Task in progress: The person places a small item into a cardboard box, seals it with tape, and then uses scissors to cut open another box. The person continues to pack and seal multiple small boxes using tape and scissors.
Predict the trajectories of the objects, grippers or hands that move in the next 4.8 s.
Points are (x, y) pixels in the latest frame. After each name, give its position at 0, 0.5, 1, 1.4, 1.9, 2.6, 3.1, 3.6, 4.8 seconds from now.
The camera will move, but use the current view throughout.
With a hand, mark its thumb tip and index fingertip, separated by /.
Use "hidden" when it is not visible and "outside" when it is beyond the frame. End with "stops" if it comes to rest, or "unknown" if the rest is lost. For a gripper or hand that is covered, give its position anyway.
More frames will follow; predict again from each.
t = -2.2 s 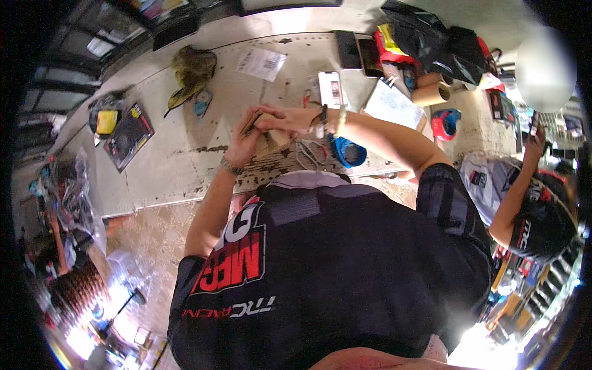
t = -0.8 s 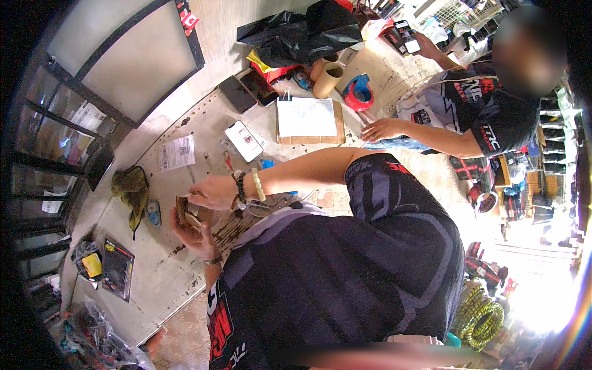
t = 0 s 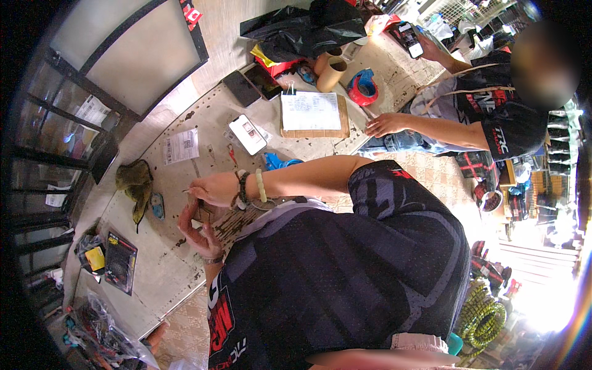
small brown cardboard box: (204, 211) (207, 205) (206, 207) (207, 214) (205, 218) (212, 209) (216, 200) (225, 211) (218, 184)
blue tape dispenser: (279, 162) (279, 162) (279, 162) (279, 162) (279, 162) (279, 162) (279, 162) (280, 169) (188, 185)
left hand: (209, 220)/(193, 209) (211, 226)/(190, 214) (213, 225)/(187, 212) (211, 225)/(182, 213) (212, 213)/(191, 206) (232, 219)/(203, 203) (236, 205)/(210, 193) (241, 225)/(217, 197) (234, 184)/(211, 178)
right hand: (191, 198)/(193, 194) (207, 209)/(188, 200) (197, 204)/(189, 203) (200, 208)/(192, 203) (197, 213)/(195, 201) (214, 202)/(206, 193) (227, 205)/(214, 177) (288, 187)/(287, 164) (176, 185)/(184, 159)

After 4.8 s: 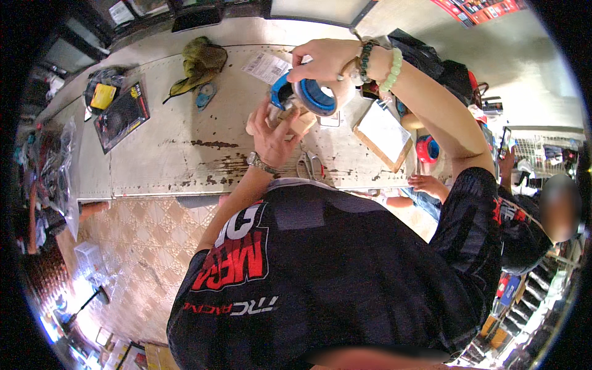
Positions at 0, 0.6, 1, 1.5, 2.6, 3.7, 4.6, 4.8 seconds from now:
small brown cardboard box: (292, 120) (253, 106) (253, 104) (253, 104) (253, 114) (256, 122) (254, 111) (254, 111)
blue tape dispenser: (307, 94) (319, 81) (326, 94) (317, 137) (333, 140) (307, 151) (321, 149) (316, 168)
left hand: (302, 132)/(295, 111) (271, 114)/(235, 92) (250, 117)/(257, 109) (249, 115)/(257, 115) (262, 134)/(262, 95) (262, 123)/(251, 95) (229, 148)/(202, 115) (264, 168)/(286, 146)
right hand: (284, 85)/(301, 75) (332, 56)/(319, 70) (352, 84)/(334, 78) (337, 169)/(331, 120) (338, 163)/(333, 127) (281, 155)/(276, 143) (334, 174)/(324, 136) (350, 189)/(316, 163)

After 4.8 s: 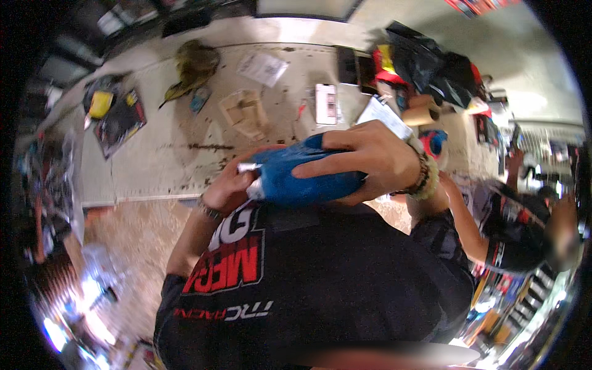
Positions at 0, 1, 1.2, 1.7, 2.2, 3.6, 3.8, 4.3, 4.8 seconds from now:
small brown cardboard box: (244, 113) (249, 114) (246, 114) (253, 113) (242, 114) (231, 120) (232, 119) (200, 109) (180, 115)
blue tape dispenser: (303, 173) (241, 91) (247, 86) (292, 98) (310, 129) (322, 178) stops
grey-handled scissors: (302, 161) (302, 161) (302, 161) (302, 161) (302, 161) (297, 160) (286, 144) (282, 152) (268, 152)
left hand: (249, 176)/(276, 149) (231, 113)/(229, 109) (230, 107)/(215, 92) (264, 129)/(257, 89) (268, 123)/(227, 96) (228, 111)/(240, 104) (212, 111)/(226, 103) (152, 110)/(163, 92) (129, 121)/(150, 82)
right hand: (338, 195)/(298, 172) (304, 103)/(276, 77) (304, 108)/(279, 82) (323, 123)/(301, 97) (317, 152)/(306, 131) (293, 160)/(299, 145) (288, 150)/(293, 134) (308, 144)/(264, 155) (289, 144)/(247, 165)

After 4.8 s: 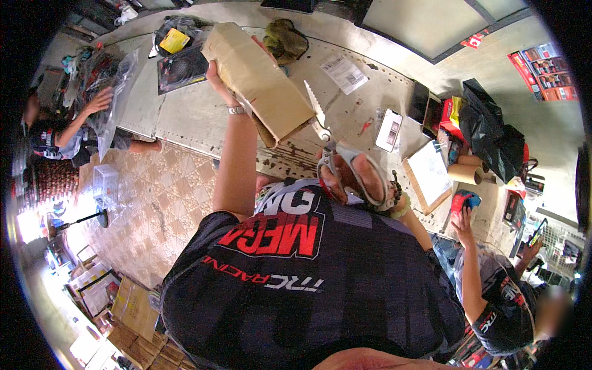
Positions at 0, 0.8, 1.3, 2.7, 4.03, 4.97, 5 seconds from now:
small brown cardboard box: (258, 83) (268, 64) (267, 53) (281, 50) (289, 41) (300, 49) (298, 47)
grey-handled scissors: (337, 153) (347, 151) (364, 168) (371, 155) (347, 154) (363, 152) (368, 151)
left hand: (209, 66)/(243, 40) (218, 32)/(256, 13) (230, 21)/(247, 17) (244, 28)/(282, 22) (270, 16)/(291, 14) (257, 26)/(311, 15) (255, 25)/(301, 14)
right hand: (367, 154)/(313, 156) (361, 149)/(333, 157) (387, 183)/(349, 170) (398, 153)/(346, 161) (355, 146)/(325, 145) (389, 131)/(337, 158) (394, 132)/(340, 159)

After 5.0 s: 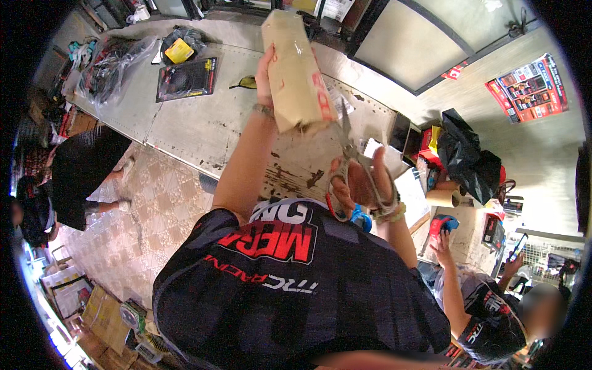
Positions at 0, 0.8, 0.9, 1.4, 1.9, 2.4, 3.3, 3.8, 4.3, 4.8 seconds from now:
small brown cardboard box: (296, 72) (280, 72) (278, 70) (279, 95) (306, 156) (301, 159) (298, 157) (300, 156) (301, 153) (300, 149)
grey-handled scissors: (354, 165) (329, 171) (330, 169) (345, 177) (337, 152) stops
left hand: (263, 46)/(304, 43) (259, 56)/(273, 48) (262, 56)/(272, 47) (257, 68)/(277, 72) (296, 145)/(313, 152) (285, 155)/(290, 144) (292, 154)/(296, 140) (299, 155)/(298, 140) (303, 162)/(295, 132) (296, 151)/(298, 146)
right hand: (378, 151)/(328, 174) (330, 171)/(312, 175) (326, 171)/(315, 181) (331, 182)/(342, 176) (324, 152)/(330, 142) (318, 152)/(301, 142) (297, 165)/(296, 141) (298, 174)/(308, 140) (302, 152)/(310, 142) (301, 149)/(305, 137)

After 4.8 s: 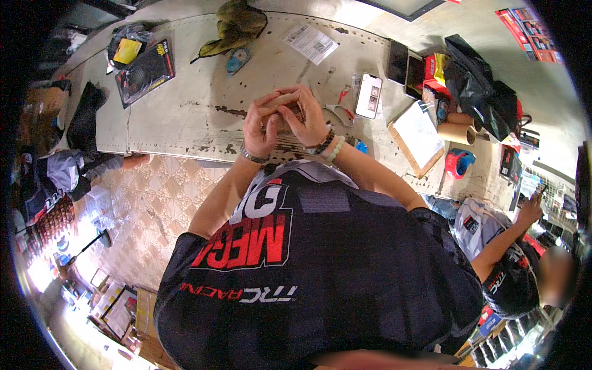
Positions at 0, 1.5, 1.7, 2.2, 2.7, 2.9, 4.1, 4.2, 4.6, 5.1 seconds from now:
small brown cardboard box: (280, 111) (273, 107) (276, 115) (270, 118) (275, 115) (281, 113) (285, 114) (288, 113) (281, 111) (274, 108)
blue tape dispenser: (361, 147) (365, 145) (358, 93) (277, 107) (298, 111) (311, 115) (332, 141) (335, 142) (321, 142) (299, 140)
left hand: (276, 114)/(277, 108) (273, 107)/(269, 101) (281, 114)/(274, 103) (293, 118)/(248, 106) (303, 123)/(246, 82) (298, 117)/(254, 77) (285, 125)/(282, 99) (285, 126)/(284, 100) (273, 125)/(267, 97) (284, 116)/(267, 92)
right hand: (282, 110)/(282, 96) (374, 144)/(382, 130) (368, 89)/(377, 69) (283, 101)/(291, 73) (301, 103)/(306, 76) (324, 118)/(322, 85) (343, 167)/(342, 114) (346, 171)/(345, 116) (330, 163)/(329, 121) (304, 160)/(299, 112)

